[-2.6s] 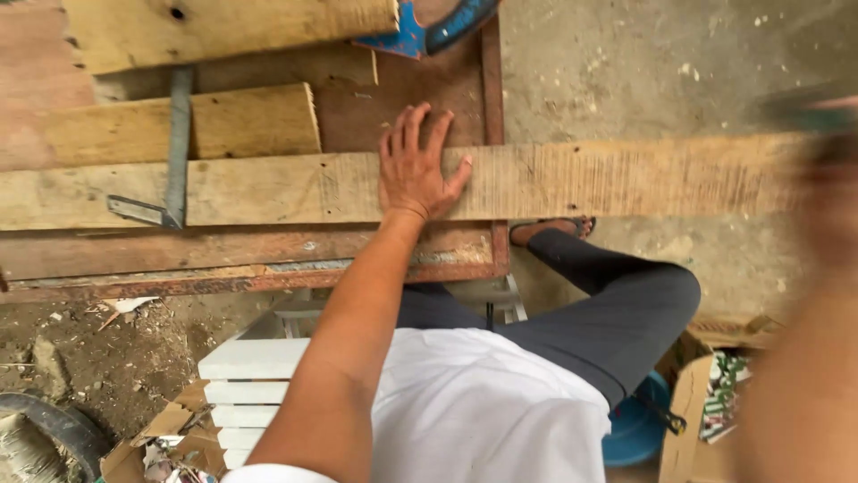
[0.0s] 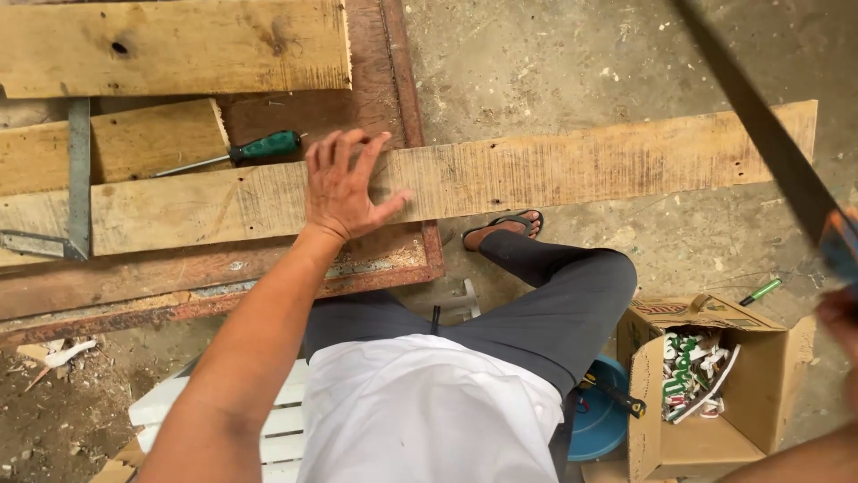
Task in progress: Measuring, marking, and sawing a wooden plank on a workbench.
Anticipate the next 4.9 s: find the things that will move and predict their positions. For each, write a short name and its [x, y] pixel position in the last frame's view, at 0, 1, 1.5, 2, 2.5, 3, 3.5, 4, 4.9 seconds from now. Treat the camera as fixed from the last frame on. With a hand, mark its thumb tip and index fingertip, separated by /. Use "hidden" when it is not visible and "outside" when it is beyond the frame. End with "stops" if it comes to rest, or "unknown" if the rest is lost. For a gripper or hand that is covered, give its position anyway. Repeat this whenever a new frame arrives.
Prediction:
hand saw with blue handle: [791, 168] [539, 192] [510, 196] [499, 205] [501, 207] [499, 205] [500, 205] [496, 189] [498, 194]
long narrow wooden plank: [399, 184] [367, 156] stops
left hand: [409, 193]/[384, 134] [456, 114]/[443, 108] [466, 97]/[446, 111] stops
right hand: [826, 306]/[825, 303] [567, 311]/[533, 327] [539, 310]/[513, 329] [531, 313]/[506, 336] [543, 318]/[510, 336] [533, 321]/[504, 335] [539, 329]/[511, 348] [531, 308]/[506, 331] [537, 324]/[510, 349]

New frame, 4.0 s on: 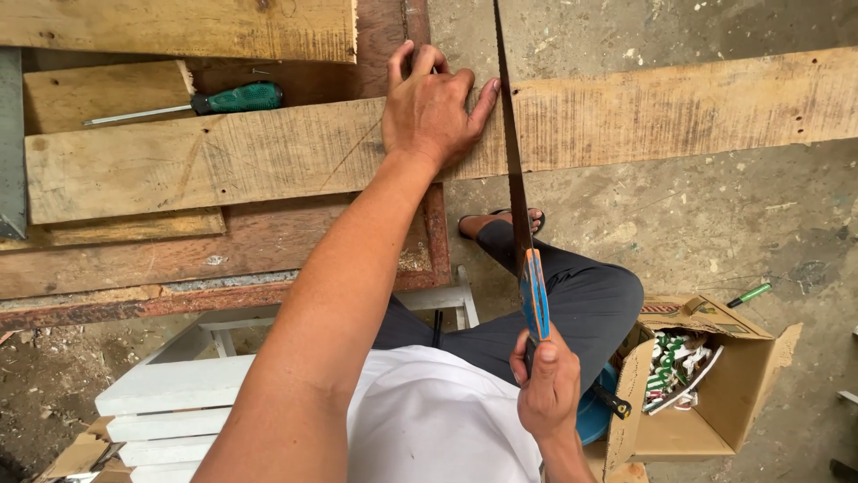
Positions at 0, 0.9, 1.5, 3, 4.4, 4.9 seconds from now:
hand saw with blue handle: [517, 199] [520, 204] [515, 158] [517, 152] [517, 192] [515, 154]
right hand: [551, 345]/[514, 358] [555, 364]/[519, 378] [537, 300]/[504, 300] [542, 288]/[511, 301] [545, 351]/[512, 355] [543, 292]/[511, 305]

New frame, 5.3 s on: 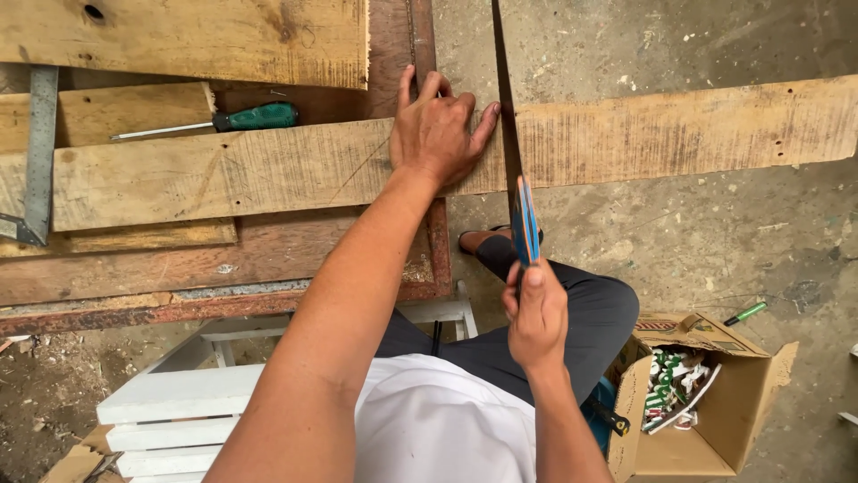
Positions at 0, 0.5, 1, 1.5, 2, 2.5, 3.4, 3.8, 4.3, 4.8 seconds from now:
hand saw with blue handle: [511, 148] [516, 202] [512, 168] [514, 209] [512, 209] [513, 211] [512, 211] stops
right hand: [536, 272]/[508, 289] [543, 350]/[510, 353] [537, 295]/[509, 305] [530, 338]/[504, 340] [529, 337]/[503, 342] [528, 338]/[502, 341] [528, 338]/[502, 343] [527, 343]/[502, 349] [526, 338]/[502, 345] [526, 348]/[503, 356]

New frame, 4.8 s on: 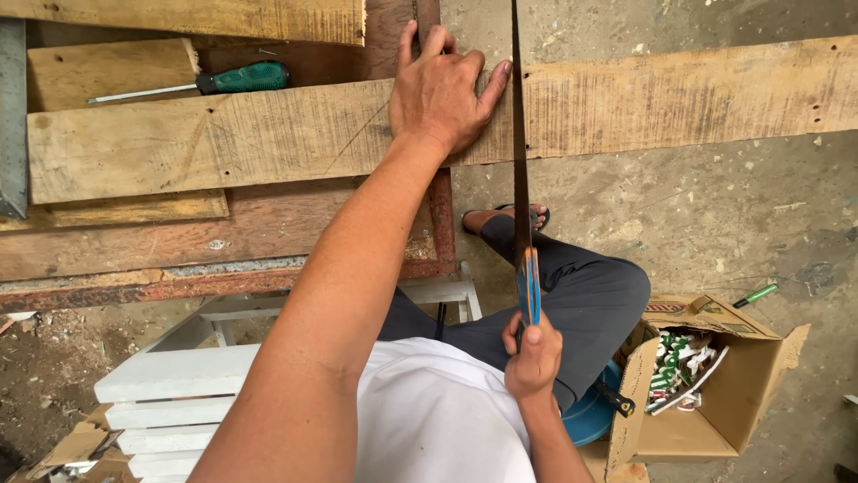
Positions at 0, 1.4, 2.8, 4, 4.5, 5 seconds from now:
hand saw with blue handle: [521, 190] [522, 206] [524, 146] [525, 141] [523, 204] [523, 153]
right hand: [535, 328]/[510, 336] [538, 350]/[512, 358] [538, 265]/[512, 284] [542, 256]/[515, 279] [539, 347]/[513, 356] [537, 276]/[510, 288]

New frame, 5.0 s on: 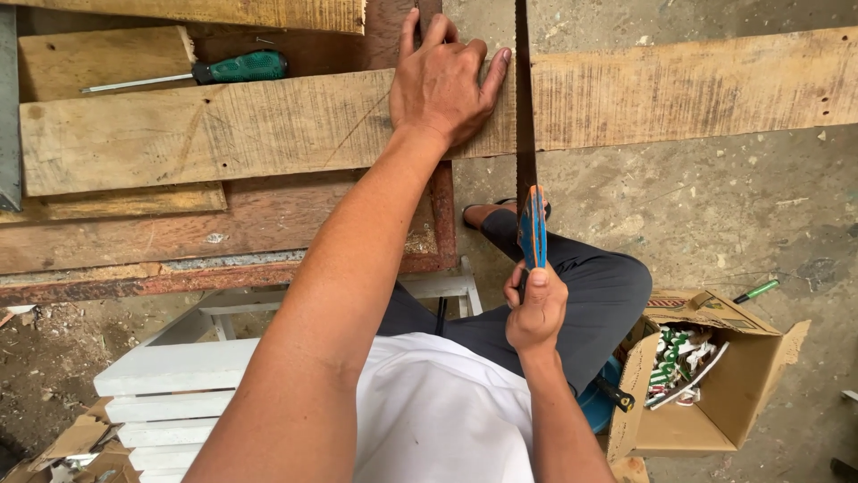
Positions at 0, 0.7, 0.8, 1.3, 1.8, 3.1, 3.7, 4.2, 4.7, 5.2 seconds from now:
hand saw with blue handle: [526, 148] [525, 209] [526, 196] [528, 125] [526, 188] [527, 114] [527, 216] [525, 133] [524, 204] [527, 117]
right hand: [539, 272]/[511, 284] [543, 361]/[515, 370] [543, 343]/[515, 355] [544, 240]/[516, 262] [543, 333]/[515, 346] [543, 225]/[517, 261] [546, 365]/[519, 387] [539, 254]/[516, 281] [542, 347]/[516, 367] [543, 224]/[517, 261]

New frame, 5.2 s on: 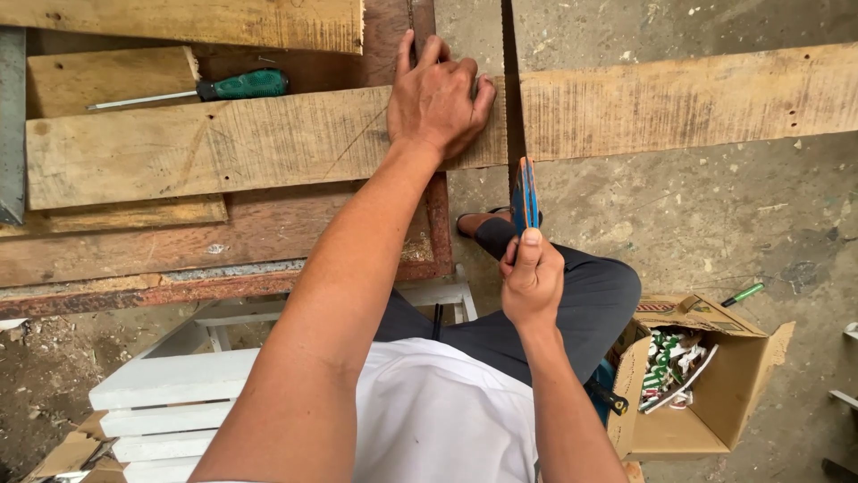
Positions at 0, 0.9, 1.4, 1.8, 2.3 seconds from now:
hand saw with blue handle: [515, 131] [515, 127] [518, 220] [515, 121] [518, 226]
right hand: [532, 233]/[508, 268] [531, 228]/[510, 263] [538, 359]/[514, 380] [532, 226]/[507, 262] [538, 368]/[515, 390]

